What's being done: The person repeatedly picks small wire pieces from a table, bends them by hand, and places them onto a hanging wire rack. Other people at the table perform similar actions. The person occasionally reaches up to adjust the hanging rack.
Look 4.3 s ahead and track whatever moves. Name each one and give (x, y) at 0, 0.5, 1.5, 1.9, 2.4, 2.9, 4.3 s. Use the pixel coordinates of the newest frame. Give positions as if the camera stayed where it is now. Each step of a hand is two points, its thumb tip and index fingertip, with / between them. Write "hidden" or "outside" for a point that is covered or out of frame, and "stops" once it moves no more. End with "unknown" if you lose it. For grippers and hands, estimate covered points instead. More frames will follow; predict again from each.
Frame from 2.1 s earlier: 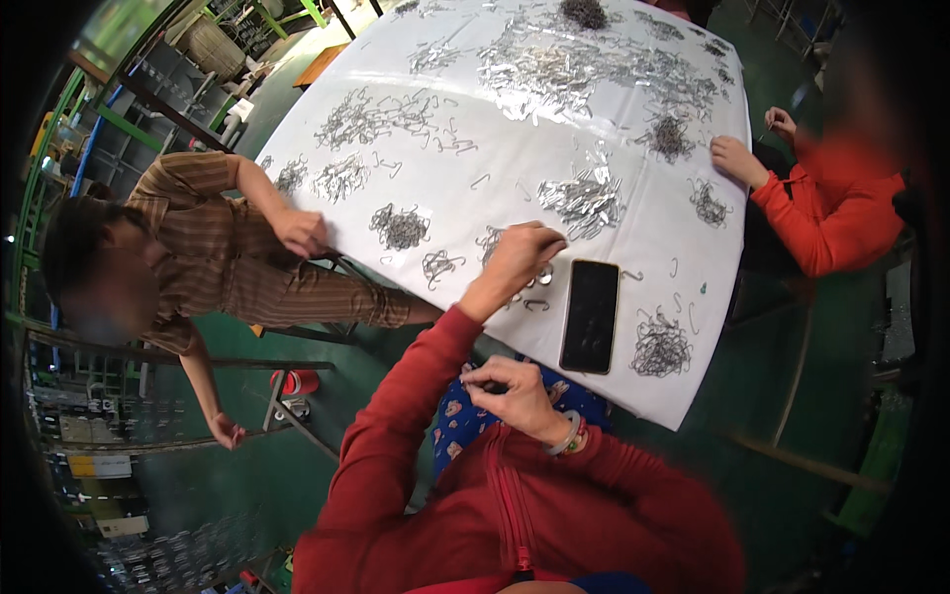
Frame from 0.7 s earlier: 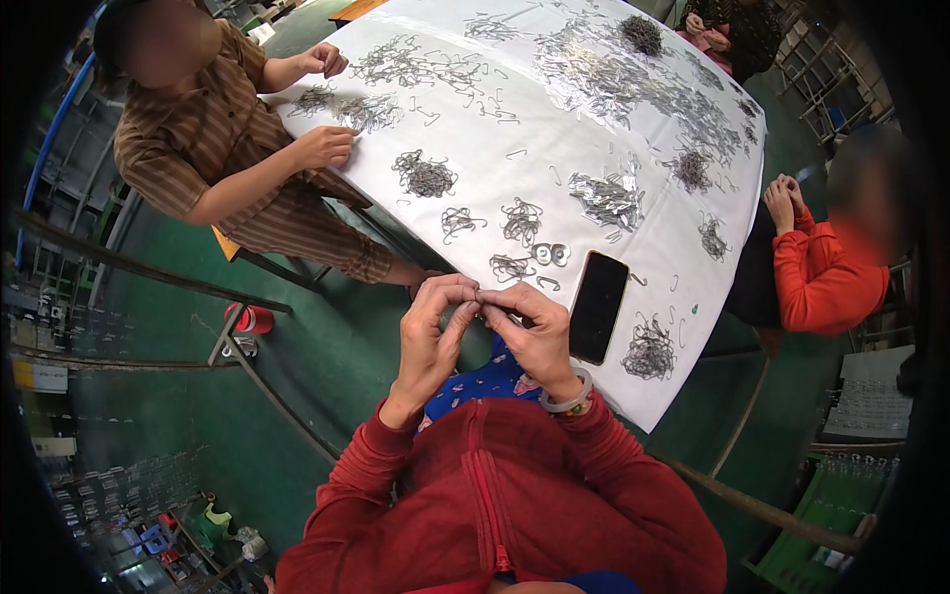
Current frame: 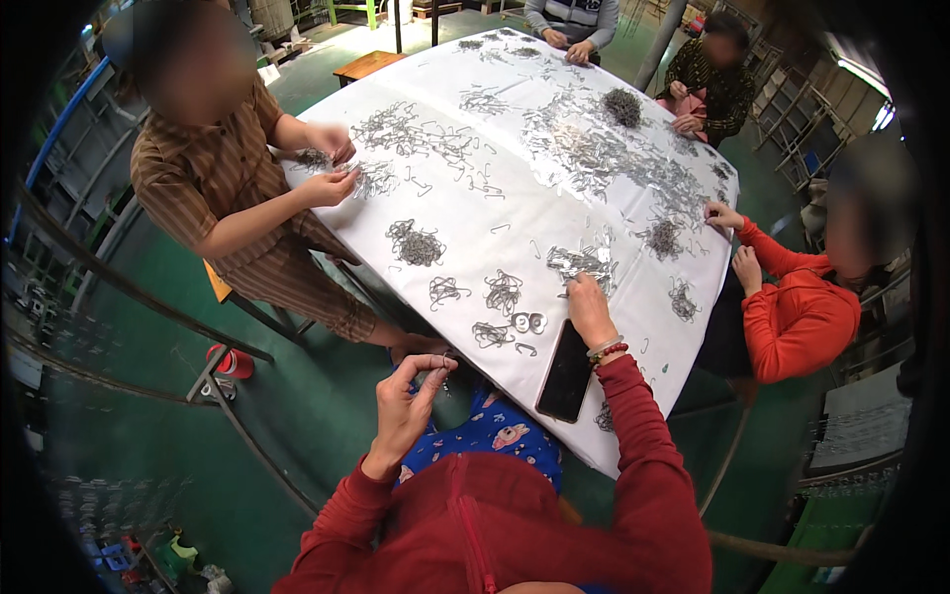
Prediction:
chain of wire hooks and metal strips: (448, 371) (463, 370) (469, 378) (458, 374) (462, 372) (467, 369) (463, 377)
small wire hook: (534, 247) (534, 247) (534, 247) (534, 247) (499, 228) (463, 351) hidden
flat metal strip: (572, 278) (459, 351) (471, 371) hidden hidden hidden hidden
left hand: (443, 368)/(446, 361) (457, 377)/(458, 369) (459, 382)/(457, 372) (457, 281)/(458, 276) (487, 238)/(487, 232) (459, 358)/(460, 350) (455, 381)/(455, 372)
right hand: (575, 292)/(572, 291) (475, 358)/(467, 341) (474, 366)/(472, 357) (464, 377)/(465, 369) (469, 369)/(470, 361) (472, 362)/(472, 355) (471, 368)/(475, 321)

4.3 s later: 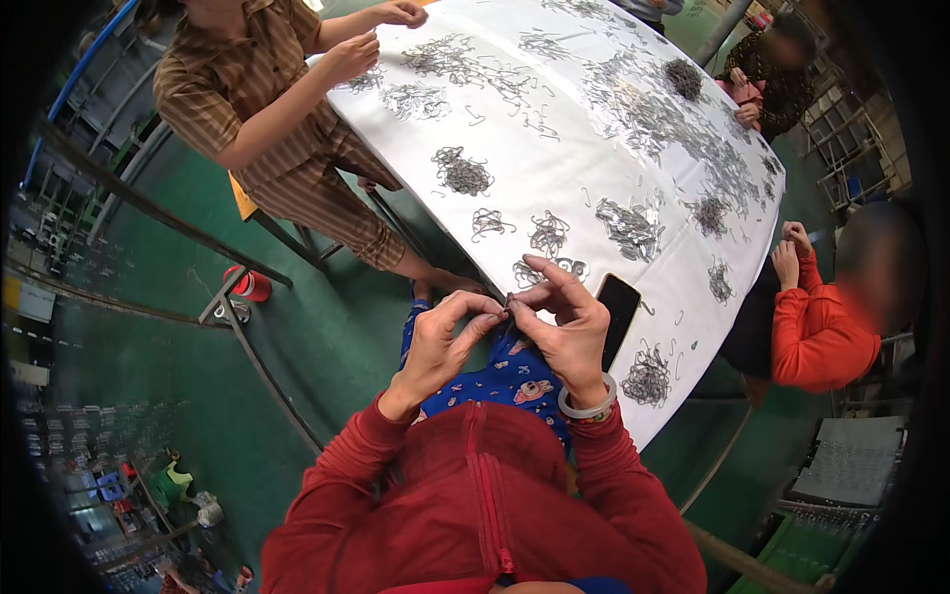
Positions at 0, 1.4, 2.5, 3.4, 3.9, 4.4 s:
chain of wire hooks and metal strips: (505, 315) (485, 325) (508, 299) (512, 316) (504, 318) (502, 317)
small wire hook: hidden hidden hidden hidden (610, 203) (575, 186)
flat metal strip: hidden hidden (625, 251) (520, 305) hidden hidden
left hand: (494, 318)/(494, 309) (514, 262)/(515, 253) (495, 290)/(494, 285) (502, 326)/(499, 307) (605, 203)/(606, 203) (568, 199)/(566, 195)
right hand: (515, 306)/(527, 255) (509, 310)/(506, 295) (632, 255)/(629, 246) (522, 314)/(530, 279) (509, 329)/(509, 312) (512, 323)/(511, 304)

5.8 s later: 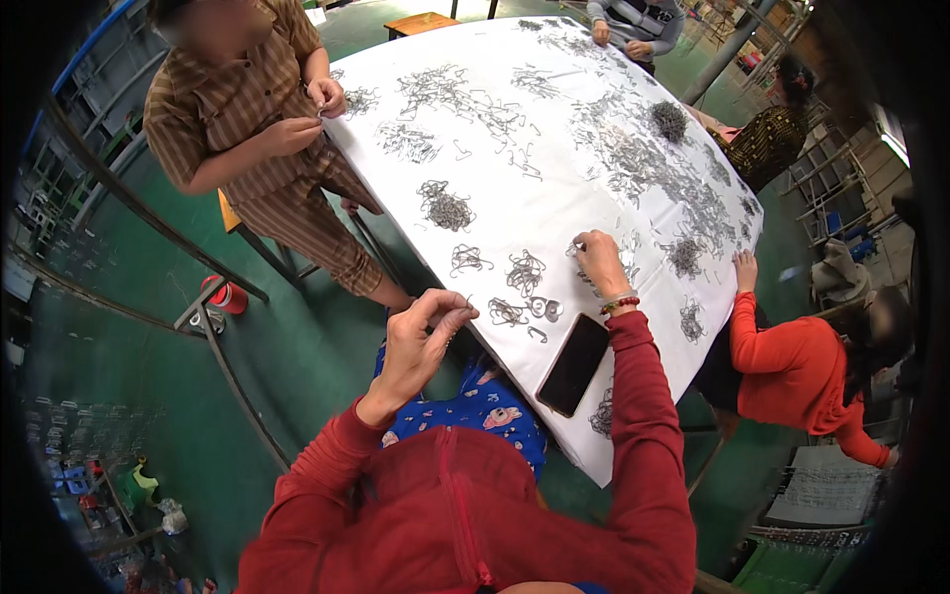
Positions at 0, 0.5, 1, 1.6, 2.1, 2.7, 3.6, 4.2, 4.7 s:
chain of wire hooks and metal strips: (454, 330) (464, 333) (480, 345) (475, 341) (474, 351) (467, 351) (411, 333) (141, 408) hidden
small wire hook: hidden hidden hidden hidden (564, 241) (536, 250) (437, 238) (39, 281) hidden
flat metal strip: (576, 244) (576, 260) (482, 333) (477, 333) hidden hidden hidden hidden hidden
left hand: (464, 312)/(464, 306) (460, 325)/(462, 320) (472, 343)/(471, 333) (462, 350)/(465, 336) (559, 246)/(554, 245) (519, 273)/(517, 261) (408, 239)/(405, 231) (25, 287)/(25, 273) unknown
right hand: (582, 252)/(577, 243) (575, 256)/(579, 258) (490, 331)/(494, 305) (485, 341)/(485, 329) (477, 356)/(477, 344) (491, 335)/(491, 322) (561, 237)/(565, 205) (579, 251)/(580, 247) (541, 165)/(536, 152)

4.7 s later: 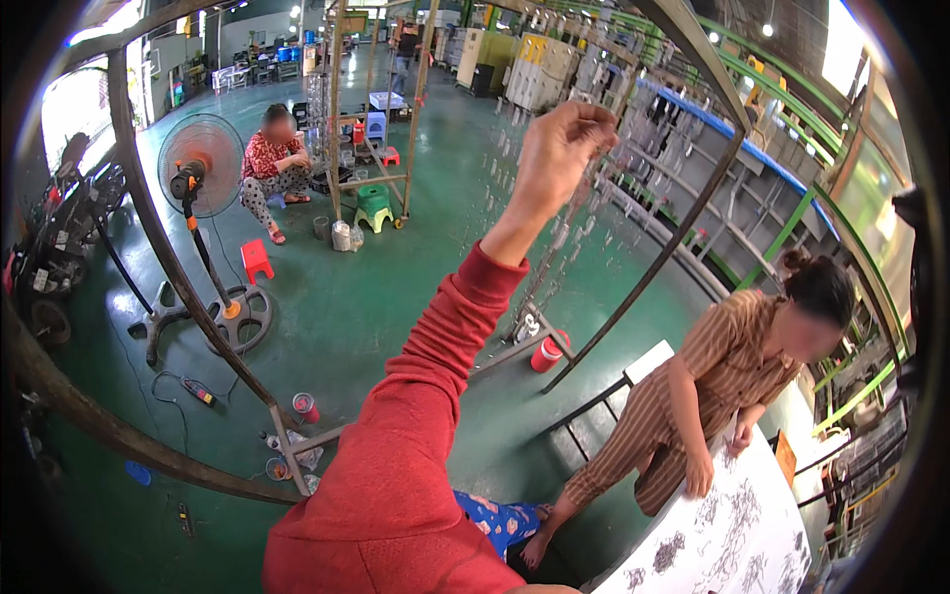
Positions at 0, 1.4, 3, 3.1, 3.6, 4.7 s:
wooden stool: hidden hidden (393, 582) (393, 582) (393, 582) (421, 492)
left hand: (611, 126)/(610, 123) outside (668, 565)/(672, 573) outside outside (645, 592)/outside
right hand: outside/(710, 593) (761, 589)/(776, 582) outside outside (444, 489)/(438, 496) (414, 416)/(414, 421)

